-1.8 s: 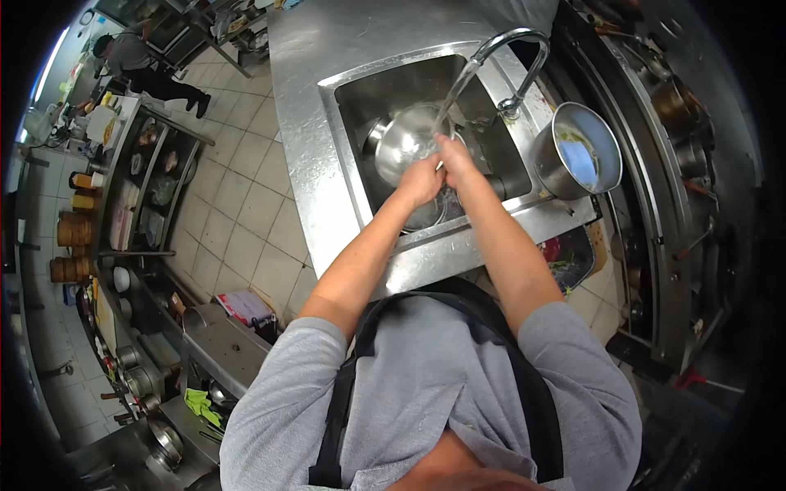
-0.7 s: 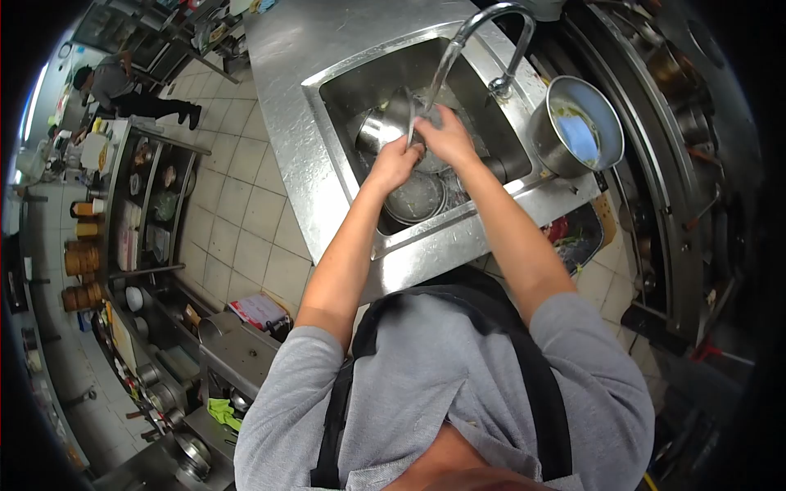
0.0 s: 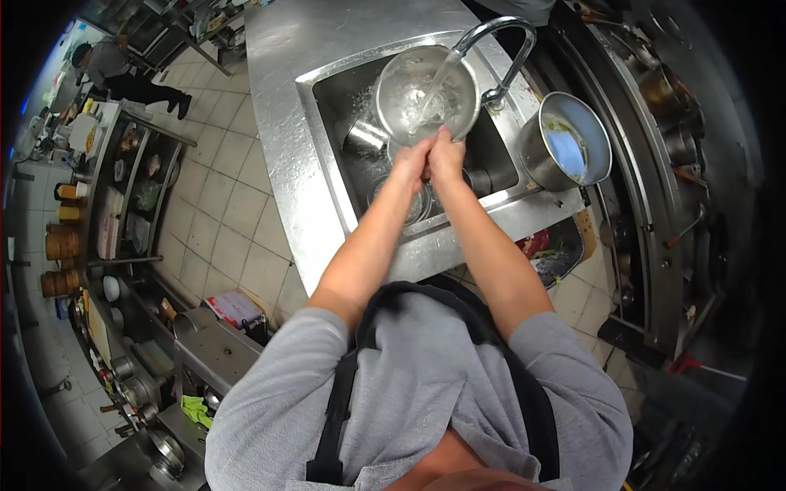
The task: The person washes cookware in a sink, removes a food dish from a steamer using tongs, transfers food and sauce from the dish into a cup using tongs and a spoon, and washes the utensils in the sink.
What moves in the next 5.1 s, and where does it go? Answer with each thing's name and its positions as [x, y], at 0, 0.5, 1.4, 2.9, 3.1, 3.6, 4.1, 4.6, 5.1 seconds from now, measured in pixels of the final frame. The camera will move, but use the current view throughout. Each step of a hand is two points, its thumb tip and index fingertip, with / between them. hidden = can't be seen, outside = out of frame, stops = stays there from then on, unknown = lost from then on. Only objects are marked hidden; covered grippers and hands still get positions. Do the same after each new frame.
stainless steel mixing bowl: [427, 96] [436, 113] [440, 137] [299, 129] [228, 187] [147, 412] [158, 431] [169, 447] [169, 447]
left hand: [431, 132]/[435, 138] [418, 144]/[405, 147] [411, 111]/[403, 108] [246, 166]/[238, 139] [192, 261]/[176, 247] [161, 446]/[163, 439] [199, 441]/[197, 429] [206, 436]/[207, 432] [194, 409]/[196, 411]
right hand: [442, 126]/[448, 121] [457, 134]/[467, 124] [473, 149]/[478, 133] [492, 109]/[474, 110] [490, 121]/[478, 121] [309, 209]/[306, 210] [203, 315]/[209, 309] [173, 374]/[175, 372] [175, 327]/[175, 322]

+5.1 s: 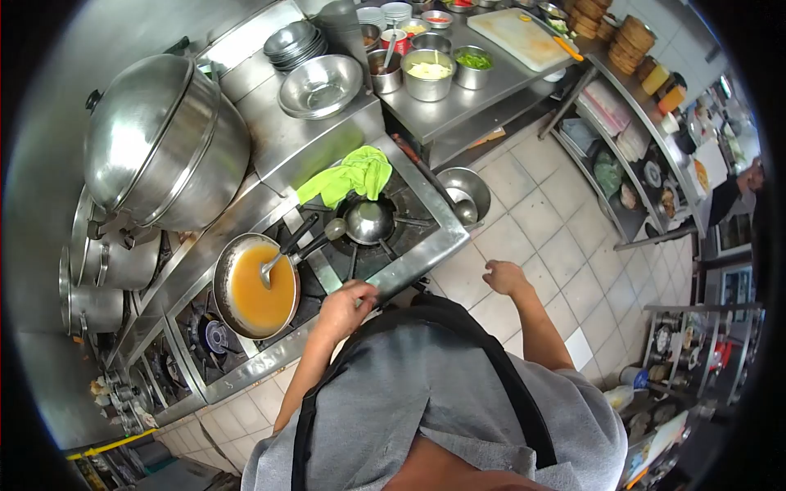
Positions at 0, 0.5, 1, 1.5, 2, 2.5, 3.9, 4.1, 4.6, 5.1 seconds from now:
domed steel steamer lid: [135, 129] [135, 129] [135, 129] [135, 129] [132, 116] [91, 154] [83, 159] [82, 159] [80, 171] [79, 170]
long metal tongs: hidden hidden hidden outside outside outside [115, 76] [113, 74] [120, 84] [138, 66]
bamboo steamer basket with food dish: hidden hidden hidden hidden hidden [128, 145] [128, 145] [128, 145] [131, 142] [162, 127]
left hand: [375, 302]/[369, 296] [367, 290]/[368, 279] [309, 258]/[306, 245] [86, 134]/[71, 133] [88, 99]/[77, 108] [37, 181]/[34, 166] [26, 174]/[32, 176] [25, 175]/[30, 173] [23, 185]/[29, 180] [24, 185]/[29, 179]
right hand: [488, 277]/[491, 267] [491, 129]/[495, 133] outside outside outside unknown

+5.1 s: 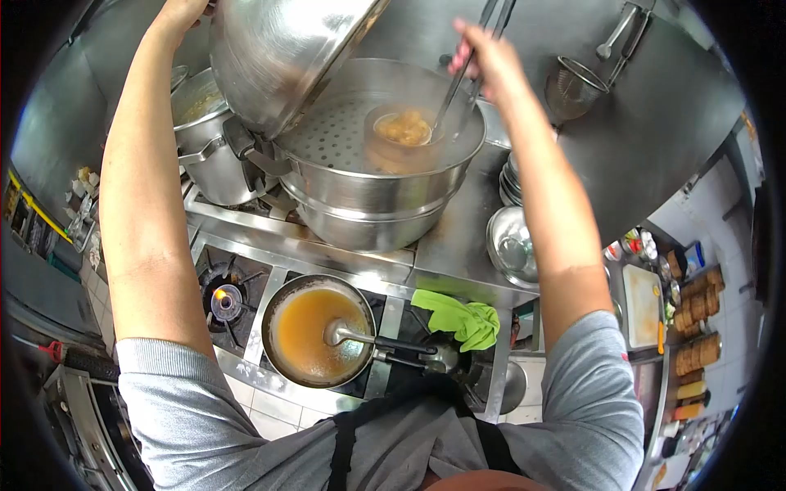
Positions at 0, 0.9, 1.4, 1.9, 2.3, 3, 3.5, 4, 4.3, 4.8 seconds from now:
domed steel steamer lid: [290, 53] [386, 97] [367, 100] [383, 91] stops
long metal tongs: [469, 68] [670, 242] [678, 375] [666, 462] hidden [703, 434] [692, 422] [704, 395] [693, 340] [694, 187]
bamboo steamer basket with food dish: [404, 136] [562, 217] [618, 336] [630, 444] [641, 467] [680, 421] [681, 405] [681, 405] hidden hidden
left hand: outside outside [397, 16]/[385, 3] [592, 462]/[603, 441] [538, 457]/[538, 443] [601, 405]/[599, 395] [608, 393]/[603, 386] [653, 385]/[653, 373] [672, 374]/[667, 370] [607, 394]/[598, 387]
right hand: [460, 26]/[460, 39] [718, 149]/[713, 170] [730, 328]/[723, 319] [684, 453]/[679, 455] [675, 474]/[669, 480] [704, 427]/[700, 430] [688, 419]/[691, 421] [707, 387]/[704, 383] [703, 352]/[694, 348] [738, 243]/[724, 250]

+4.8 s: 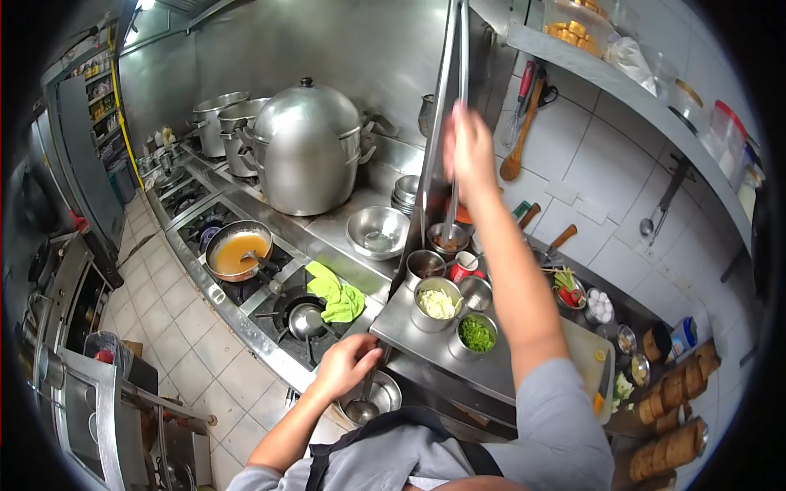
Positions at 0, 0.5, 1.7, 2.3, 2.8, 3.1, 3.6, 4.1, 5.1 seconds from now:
long metal tongs: [458, 117] [468, 70] hidden hidden [401, 99] stops
brass stove knob: hidden hidden [231, 329] [231, 329] [227, 327] [226, 326] [223, 326] [221, 325] [215, 323]
left hand: [378, 355]/[372, 341] [322, 419]/[315, 416] [159, 488]/[158, 483] [41, 343]/[33, 321] [228, 329]/[224, 335] [231, 324]/[235, 327] [234, 328]/[233, 327] stops
right hand: [461, 104]/[450, 125] [461, 71]/[461, 83] [403, 138]/[439, 84] [168, 292]/[175, 268] [263, 370]/[256, 361] stops

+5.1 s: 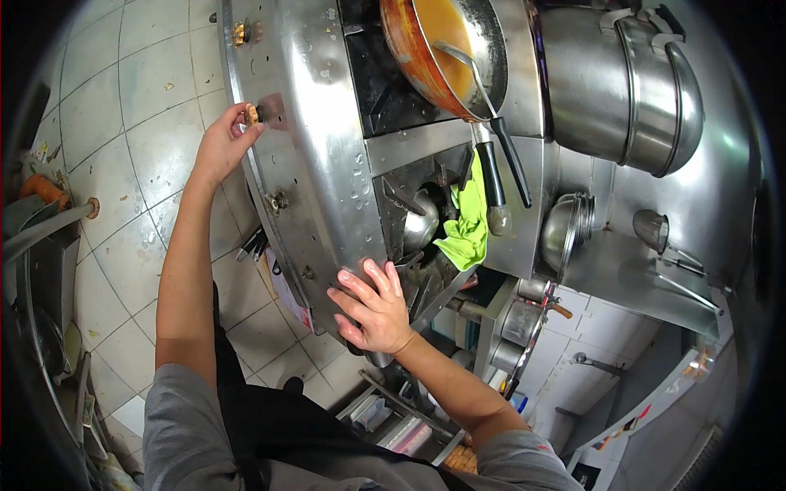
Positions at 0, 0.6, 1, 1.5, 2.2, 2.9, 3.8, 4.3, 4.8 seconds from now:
brass stove knob: [252, 114] [253, 116] [252, 115] [295, 134] hidden hidden hidden hidden hidden
short metal tongs: hidden hidden hidden hidden hidden hidden [503, 371] [498, 373] [520, 370]
left hand: [259, 127]/[249, 102] [258, 129]/[248, 105] [259, 128]/[249, 107] [226, 268]/[215, 267] [263, 395]/[248, 392] [382, 366]/[369, 363] [421, 384]/[412, 378] [509, 384]/[523, 365] [522, 387]/[522, 379]

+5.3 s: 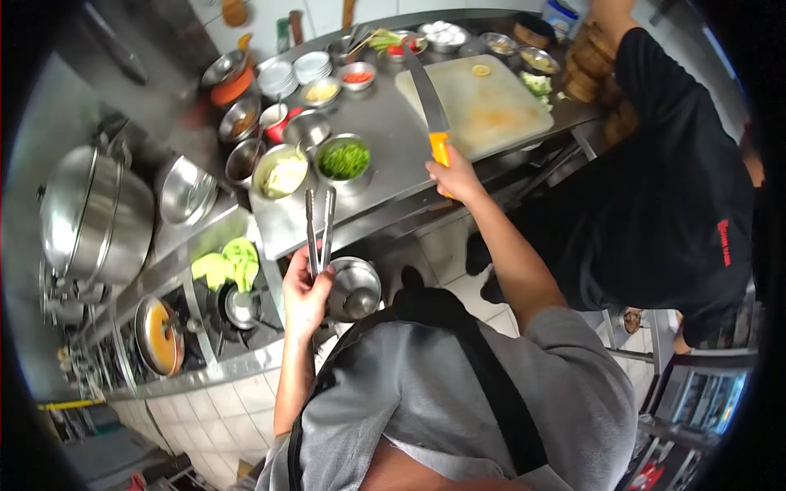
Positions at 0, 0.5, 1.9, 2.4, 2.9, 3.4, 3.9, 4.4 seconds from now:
short metal tongs: [321, 233] [297, 292] [434, 304] [510, 386] [509, 422] [516, 431] [506, 439] [526, 426]
orange-handled kitchen knife: [431, 113] [427, 99] [453, 97] stops
left hand: [331, 268]/[323, 247] [314, 323]/[303, 305] [422, 334]/[417, 319] [414, 342]/[409, 330] [424, 389]/[416, 382] [447, 391]/[443, 381] [443, 393]/[442, 381] [432, 398]/[434, 386]
right hand: [427, 164]/[431, 154] [444, 158]/[457, 149] [425, 329]/[419, 307] [516, 406]/[516, 403] [509, 441]/[509, 439] [513, 447]/[512, 447] [498, 453]/[497, 456] [520, 442]/[520, 442]

